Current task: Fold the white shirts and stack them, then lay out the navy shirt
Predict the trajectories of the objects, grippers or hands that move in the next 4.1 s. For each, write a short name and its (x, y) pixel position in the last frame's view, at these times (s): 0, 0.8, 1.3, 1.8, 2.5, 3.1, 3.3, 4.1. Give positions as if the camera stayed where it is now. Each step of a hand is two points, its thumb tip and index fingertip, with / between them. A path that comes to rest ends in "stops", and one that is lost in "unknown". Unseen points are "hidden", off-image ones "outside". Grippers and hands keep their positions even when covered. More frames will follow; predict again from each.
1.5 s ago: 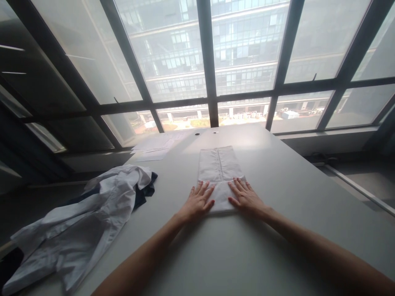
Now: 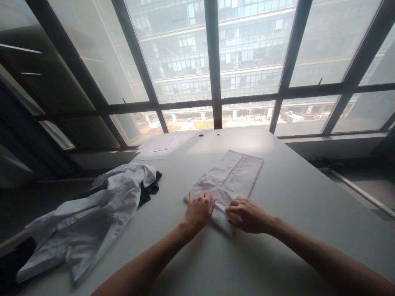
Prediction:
folded white shirt: (226, 186) (240, 195) (238, 196) (236, 195) (230, 192) (217, 192) stops
left hand: (214, 200)/(211, 196) (213, 208)/(216, 191) (239, 232)/(247, 216) (284, 234)/(284, 226) (271, 214)/(276, 211) (218, 210)/(224, 203) (222, 212)/(227, 212) (226, 183)/(234, 180)
right hand: (229, 222)/(227, 219) (272, 169)/(270, 169) (271, 175)/(271, 174) (272, 173)/(271, 170) (267, 161)/(265, 161) (227, 167)/(229, 165) (223, 170)/(224, 168) (240, 168)/(236, 164)

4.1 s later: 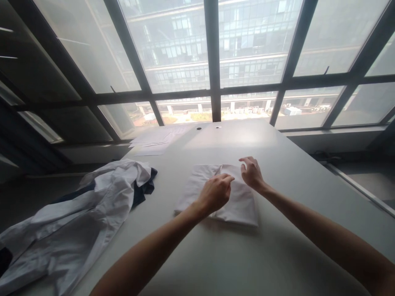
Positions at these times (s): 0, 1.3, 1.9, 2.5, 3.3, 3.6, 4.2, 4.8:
folded white shirt: (218, 196) (229, 202) (228, 210) (228, 210) (228, 209) (226, 207) (225, 209) (225, 205)
left hand: (229, 184)/(237, 179) (225, 176)/(226, 169) (212, 177)/(209, 176) (215, 176)/(207, 179) (215, 183)/(217, 178) (210, 182)/(214, 173) (207, 180)/(202, 183) (206, 156)/(208, 151)
right hand: (243, 165)/(239, 161) (239, 220)/(231, 200) (265, 187)/(264, 179) (263, 196)/(262, 188) (258, 197)/(253, 190) (256, 199)/(249, 185) (256, 192)/(254, 178) (255, 159)/(257, 156)

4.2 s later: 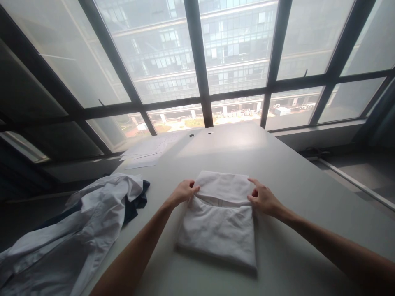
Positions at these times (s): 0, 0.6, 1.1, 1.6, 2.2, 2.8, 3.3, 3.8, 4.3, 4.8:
folded white shirt: (220, 216) (219, 212) (219, 217) (219, 218) (219, 220) (220, 216) (220, 215) (218, 192) (219, 187) (220, 187)
left hand: (200, 187)/(196, 191) (198, 164)/(200, 158) (200, 189)/(201, 184) (196, 182)/(197, 176) (194, 186)/(199, 178) (184, 214)/(200, 207) (186, 213)/(199, 210) (192, 197)/(194, 199) (197, 198)/(199, 189) (199, 189)/(195, 192)
right hand: (249, 195)/(247, 181) (246, 162)/(247, 160) (248, 195)/(248, 193) (248, 186)/(246, 182) (237, 198)/(232, 188) (254, 222)/(238, 220) (253, 220)/(241, 223) (248, 194)/(248, 199) (244, 193)/(241, 191) (245, 188)/(245, 184)

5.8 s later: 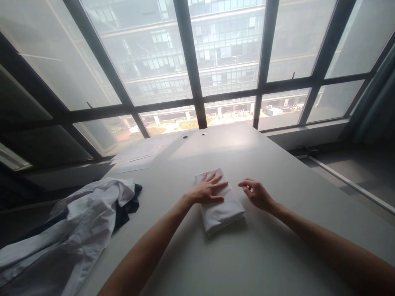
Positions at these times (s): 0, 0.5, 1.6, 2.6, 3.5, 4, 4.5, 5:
folded white shirt: (218, 202) (211, 201) (209, 197) (204, 194) (203, 194) (205, 191) (206, 192) (230, 174)
left hand: (224, 201)/(227, 184) (221, 203)/(225, 190) (179, 188)/(182, 181) (201, 211)/(205, 194) (184, 193)/(181, 186) (181, 194)/(182, 186) (175, 189)/(178, 188) (177, 191)/(180, 189)
right hand: (243, 187)/(237, 188) (236, 211)/(228, 215) (221, 172)/(220, 167) (219, 203)/(210, 188) (201, 194)/(200, 182) (220, 176)/(221, 170) (196, 207)/(194, 195) (222, 180)/(224, 176)

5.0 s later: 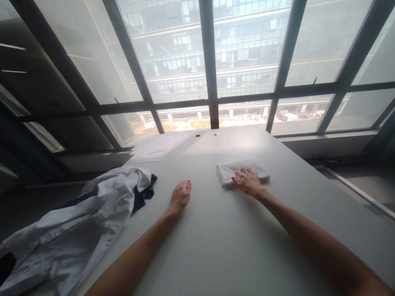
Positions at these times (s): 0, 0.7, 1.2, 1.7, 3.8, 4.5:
folded white shirt: (242, 173) (269, 156) (272, 151) stops
crumpled white shirt: (86, 224) (86, 224) (86, 224) (86, 224) (80, 223) (190, 219)
left hand: (190, 183)/(192, 181) (193, 186)/(192, 180) (194, 186)/(192, 179) (194, 184)/(188, 174) (121, 198)/(114, 190) (198, 188)/(197, 176)
right hand: (233, 177)/(235, 174) (261, 162)/(263, 158) (258, 156)/(262, 153) (250, 161)/(257, 158) (234, 175)/(234, 171) (234, 174)/(233, 171)

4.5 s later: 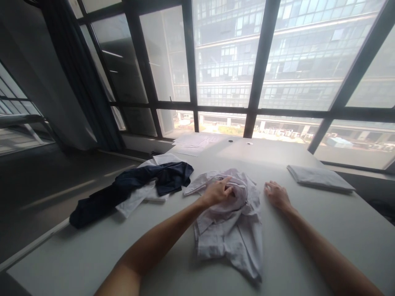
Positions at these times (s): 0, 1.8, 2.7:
crumpled white shirt: (228, 214) (269, 223) (252, 220)
left hand: (233, 189)/(231, 178) (230, 204)/(227, 209) (217, 181)/(222, 181)

